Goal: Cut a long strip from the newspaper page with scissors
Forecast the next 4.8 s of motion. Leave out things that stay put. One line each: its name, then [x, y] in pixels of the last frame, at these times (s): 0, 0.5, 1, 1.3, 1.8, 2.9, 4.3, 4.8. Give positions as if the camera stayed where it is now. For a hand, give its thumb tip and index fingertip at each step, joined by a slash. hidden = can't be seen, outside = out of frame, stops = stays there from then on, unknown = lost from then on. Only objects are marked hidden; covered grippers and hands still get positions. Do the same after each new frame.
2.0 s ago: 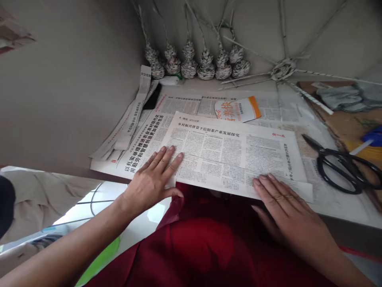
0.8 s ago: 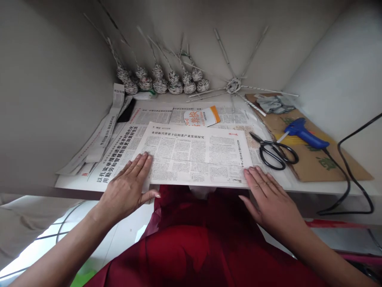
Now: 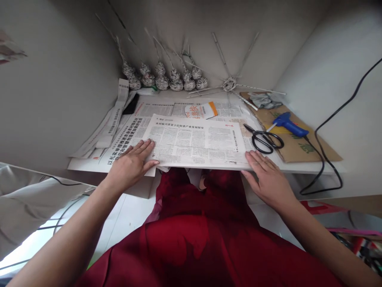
newspaper page: [197, 140] [195, 136] [195, 136] [196, 134] [187, 132] [193, 134] [191, 132] [191, 131]
left hand: [157, 161]/[153, 142] [200, 183]/[199, 155] [145, 156]/[151, 144] [138, 156]/[153, 145] [161, 147]/[160, 138] [206, 167]/[202, 157] [212, 158]/[198, 143] [212, 157]/[199, 142]
right hand: [244, 171]/[246, 153] [200, 177]/[200, 156] [243, 173]/[240, 158] [247, 166]/[241, 156] [230, 166]/[222, 160] [230, 166]/[227, 165] [264, 139]/[264, 136] [261, 150]/[260, 140]

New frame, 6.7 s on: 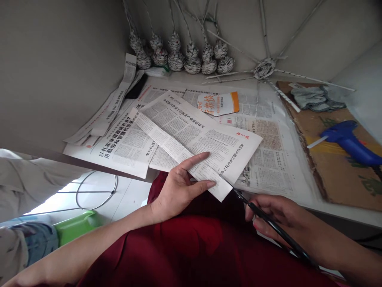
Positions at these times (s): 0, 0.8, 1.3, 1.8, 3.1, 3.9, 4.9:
newspaper page: [200, 136] [201, 137] [200, 138] [202, 139] [205, 137] [212, 140] [219, 143]
black scissors: [263, 217] [254, 206] [253, 206] [254, 203] [252, 202] hidden hidden
long newspaper strip: [179, 152] [182, 155] [183, 156] [188, 160] [188, 161] [194, 164] [201, 170]
left hand: [218, 185]/[208, 154] [219, 188]/[211, 156] [218, 189]/[210, 156] [211, 181]/[204, 151] [212, 188]/[208, 156] [205, 172]/[199, 147] [211, 179]/[204, 150]
right hand: [247, 223]/[248, 223] [245, 217]/[248, 221] [241, 215]/[254, 220] [243, 213]/[249, 220] [237, 209]/[241, 213] unknown

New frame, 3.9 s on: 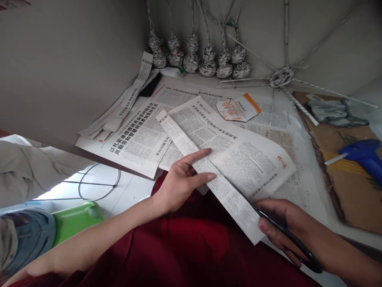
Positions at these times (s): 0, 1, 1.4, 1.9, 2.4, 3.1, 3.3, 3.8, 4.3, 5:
newspaper page: [227, 147] [234, 151] [236, 152] [237, 151] [235, 148] [240, 148] [242, 147] [247, 147] [243, 144] [242, 144]
long newspaper strip: [206, 170] [213, 177] [215, 178] [216, 177] [219, 181] [221, 184] [225, 183] [236, 198] [236, 197] [238, 200]
left hand: [218, 179]/[212, 152] [224, 188]/[216, 156] [225, 188]/[217, 156] [225, 188]/[218, 156] [229, 192]/[222, 158] [230, 192]/[222, 158] [219, 171]/[212, 146] [223, 179]/[213, 146] [224, 182]/[215, 148] [225, 183]/[217, 149]

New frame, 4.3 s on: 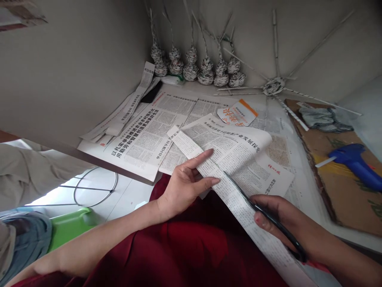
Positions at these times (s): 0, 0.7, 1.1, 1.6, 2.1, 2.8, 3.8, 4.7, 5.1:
newspaper page: [239, 147] [238, 148] [242, 148] [238, 147] [240, 146] [238, 141] [237, 141] [236, 139] [235, 139]
black scissors: [258, 209] [255, 205] [260, 206] [255, 202] [250, 197] [255, 201] [248, 195] [243, 192] [243, 192]
long newspaper strip: [233, 197] [235, 200] [240, 204] [238, 204] [236, 202] [233, 197] [231, 201] [226, 196] [225, 195]
left hand: [222, 183]/[213, 152] [223, 184]/[215, 152] [219, 176]/[212, 147] [218, 176]/[210, 146] [220, 182]/[211, 149] [211, 169]/[203, 140] [216, 180]/[207, 146] stops
right hand: [245, 217]/[248, 221] [243, 213]/[245, 220] [247, 212]/[248, 218] [241, 210]/[243, 216] [237, 202]/[238, 212] [242, 208]/[243, 212] [235, 200]/[240, 208] [231, 197]/[236, 205] [232, 198]/[238, 206]

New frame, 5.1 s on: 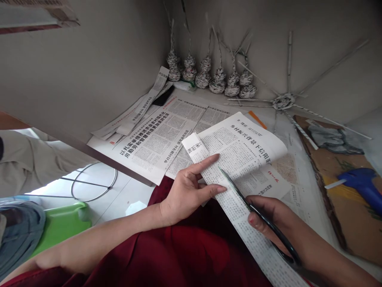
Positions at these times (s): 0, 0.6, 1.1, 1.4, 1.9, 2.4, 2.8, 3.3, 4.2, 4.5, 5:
black scissors: [252, 208] [255, 210] [251, 208] [251, 207] [250, 205] [250, 204] [250, 206] [247, 202] [240, 197] [237, 197] [234, 193]
long newspaper strip: [236, 210] [239, 216] [237, 215] [239, 219] [238, 218] [238, 218] [239, 217] [240, 220] [236, 219] [233, 219] [231, 219]
left hand: [227, 191]/[218, 156] [218, 183]/[213, 151] [217, 183]/[210, 151] [220, 189]/[213, 154] [220, 188]/[213, 154] [221, 188]/[214, 154] [214, 173]/[210, 149] [217, 179]/[212, 153] [217, 183]/[210, 151] [215, 183]/[206, 149] [215, 185]/[205, 148]
right hand: [241, 214]/[246, 222] [244, 215]/[245, 222] [238, 215]/[241, 220] [240, 207]/[240, 218] [238, 208]/[242, 220] [237, 211]/[243, 220] [237, 215]/[245, 222] [236, 211]/[240, 217] [226, 203]/[233, 212] [225, 206]/[235, 214] [221, 200]/[224, 207]

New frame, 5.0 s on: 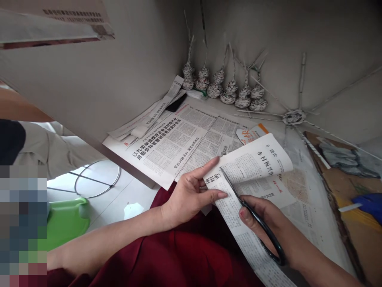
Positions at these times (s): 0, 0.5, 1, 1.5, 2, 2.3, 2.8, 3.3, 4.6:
newspaper page: [260, 171] [258, 169] [254, 161] [249, 159] [243, 149] [237, 150] [237, 150] [266, 170] [257, 159]
black scissors: [245, 206] [241, 200] [233, 191] [227, 187] [213, 176] [207, 170] [260, 194] [298, 214] [299, 197]
long newspaper strip: [244, 233] [240, 229] [232, 219] [227, 215] [221, 208] [220, 210] [228, 215] [247, 210] [254, 196]
left hand: [227, 196]/[217, 158] [226, 195]/[214, 153] [219, 187]/[207, 147] [213, 184]/[201, 147] [202, 168]/[189, 139] [194, 161]/[179, 136] [198, 164]/[182, 138] [243, 151]/[241, 138] [219, 128]/[211, 111]
right hand: [233, 212]/[234, 220] [230, 206]/[233, 216] [220, 196]/[226, 206] [216, 194]/[222, 202] unknown

